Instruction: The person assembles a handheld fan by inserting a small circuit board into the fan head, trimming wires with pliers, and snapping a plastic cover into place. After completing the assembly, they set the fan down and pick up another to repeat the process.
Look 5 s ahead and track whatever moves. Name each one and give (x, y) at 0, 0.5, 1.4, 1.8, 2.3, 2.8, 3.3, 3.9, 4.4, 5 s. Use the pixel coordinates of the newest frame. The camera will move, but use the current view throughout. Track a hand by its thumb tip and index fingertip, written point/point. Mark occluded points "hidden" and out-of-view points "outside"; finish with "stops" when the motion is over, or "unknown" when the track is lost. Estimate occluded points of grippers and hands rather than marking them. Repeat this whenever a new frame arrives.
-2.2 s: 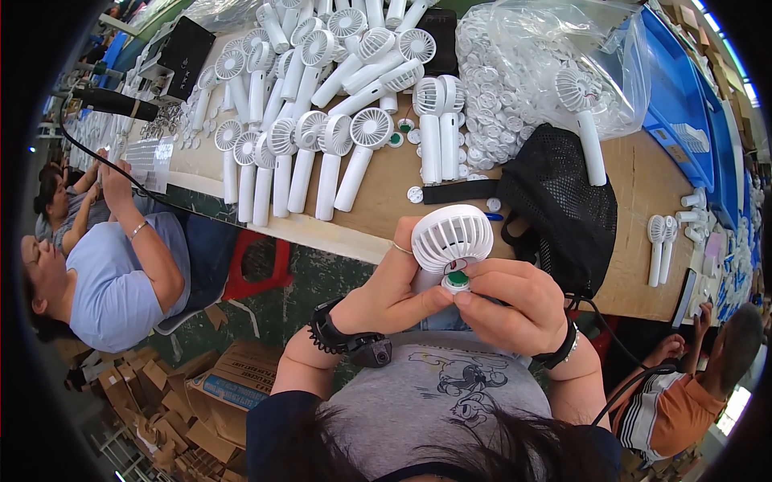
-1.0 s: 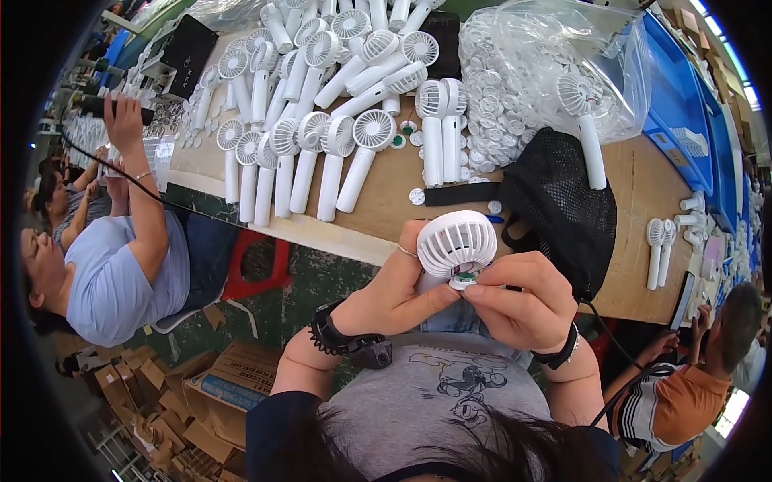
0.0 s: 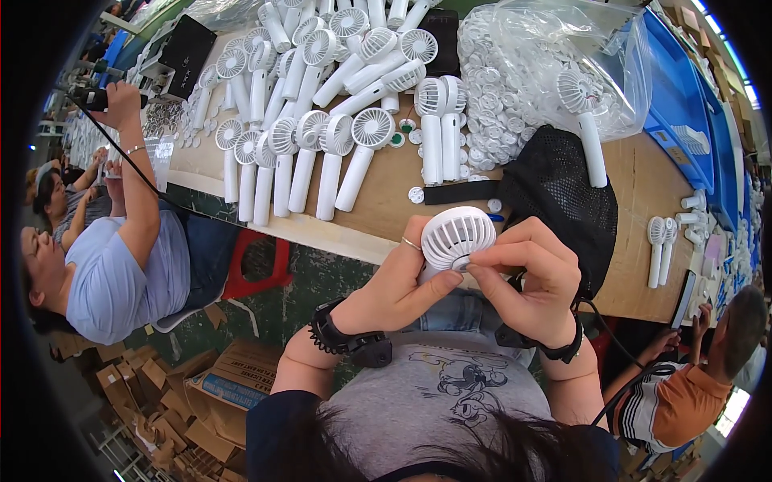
white handheld fan: (454, 245) (451, 244) (451, 254) (450, 248) (451, 228) (452, 226) (451, 225) (449, 229) (442, 227) (426, 252)
left hand: (457, 275)/(453, 228) (450, 268)/(452, 222) (447, 293)/(448, 235) (444, 280)/(450, 231) (448, 253)/(452, 214) (448, 248)/(455, 210) (450, 246)/(450, 216) (452, 257)/(445, 218) (452, 244)/(450, 207) (433, 263)/(446, 211)
right hand: (476, 269)/(480, 259) (469, 266)/(482, 222) (459, 290)/(456, 223) (458, 280)/(453, 226) (461, 252)/(454, 203) (466, 252)/(460, 190) (461, 249)/(456, 194) (459, 249)/(454, 189) (458, 229)/(450, 178) (494, 257)/(491, 203)

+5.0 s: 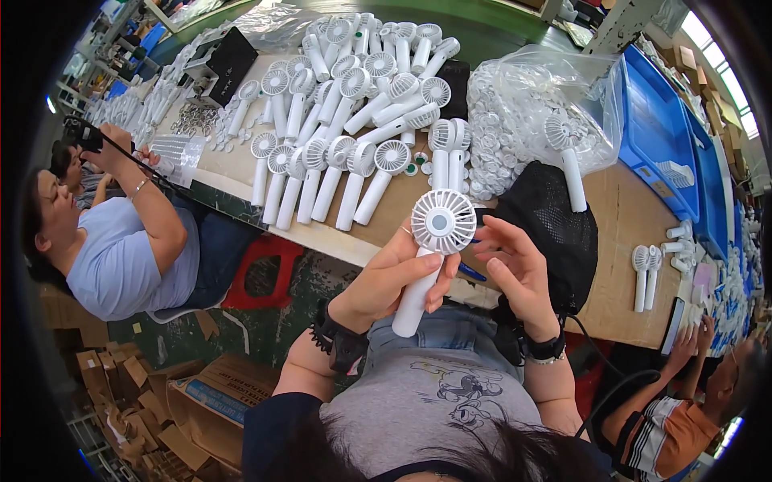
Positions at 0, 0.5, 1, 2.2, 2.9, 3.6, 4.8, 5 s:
white handheld fan: (432, 251) (453, 305) (456, 348) (415, 324) (409, 308) (243, 151) (250, 165) (250, 165)
white handheld fan: (261, 166) (261, 166) (261, 166) (261, 166) (261, 166) (261, 166) (339, 216) (409, 255)
left hand: (437, 257)/(449, 220) (459, 326)/(463, 264) (460, 365)/(459, 301) (426, 334)/(424, 296) (417, 319)/(421, 284) (251, 159)/(236, 145) (325, 222)/(357, 213) (396, 271)/(422, 244)
right hand: (487, 263)/(485, 219) (497, 320)/(505, 267) (465, 357)/(479, 299) (429, 324)/(435, 304) (413, 307)/(426, 307) (449, 305)/(445, 292) (465, 319)/(471, 291) (477, 309)/(495, 269)

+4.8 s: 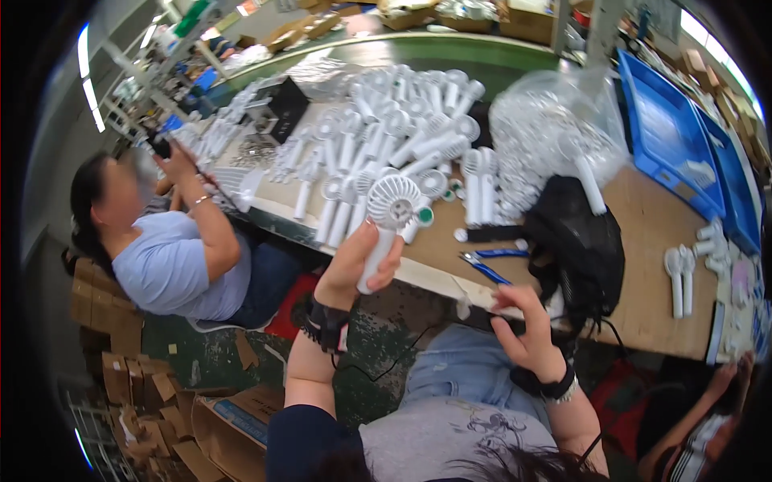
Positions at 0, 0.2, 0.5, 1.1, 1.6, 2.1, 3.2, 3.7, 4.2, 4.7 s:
white handheld fan: (386, 224) (445, 257) (467, 281) (475, 292) (477, 295) (480, 296) (487, 299) stops
left hand: (373, 223)/(401, 220) (433, 263)/(457, 245) (464, 288)/(482, 266) (487, 316)/(486, 272) (490, 319)/(486, 274) (492, 320)/(490, 280) (495, 322)/(497, 284) stops
right hand: (500, 321)/(503, 288) (509, 302)/(521, 259) (502, 304)/(512, 272) (492, 342)/(498, 332) (490, 342)/(501, 337) (489, 342)/(500, 339) (493, 344)/(502, 342) (490, 347)/(503, 344) stops

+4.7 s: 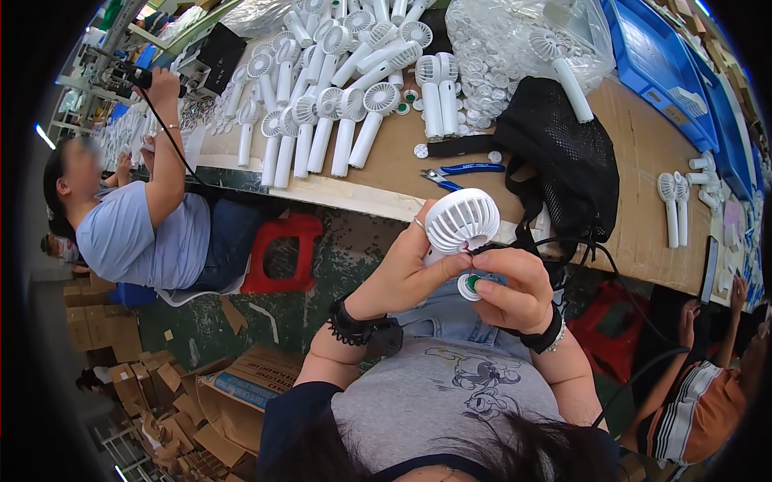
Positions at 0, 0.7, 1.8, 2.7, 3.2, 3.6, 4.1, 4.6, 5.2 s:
white handheld fan: (456, 228) (460, 233) (450, 228) (440, 218) stops
left hand: (467, 258)/(464, 208) (468, 263)/(468, 211) (466, 261)/(459, 207) (459, 243)/(437, 190) (461, 246)/(440, 191) (461, 245)/(441, 192) (460, 256)/(440, 195) (452, 248)/(444, 195) (453, 250)/(446, 194)
right hand: (464, 288)/(477, 283) (465, 287)/(477, 280) (475, 279)/(491, 270) (475, 272)/(480, 251) (472, 273)/(465, 247) (474, 273)/(470, 243) (483, 267)/(480, 240) (470, 275)/(473, 258) (466, 272)/(469, 261)

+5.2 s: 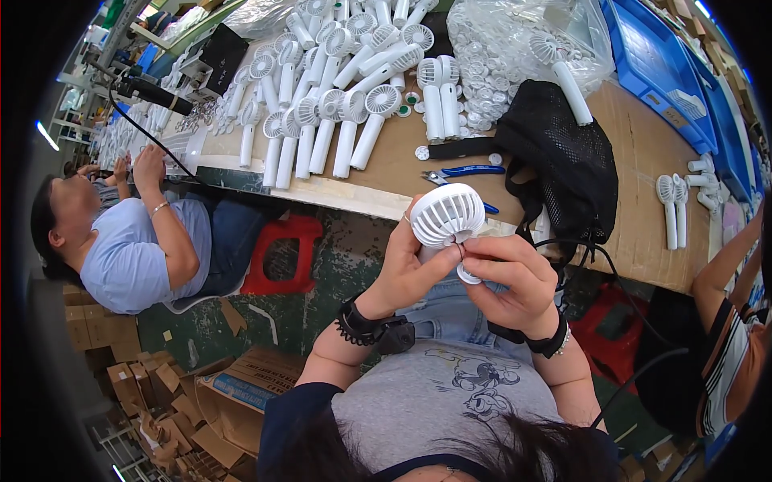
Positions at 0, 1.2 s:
left hand: (454, 252)/(447, 196) (467, 254)/(463, 205)

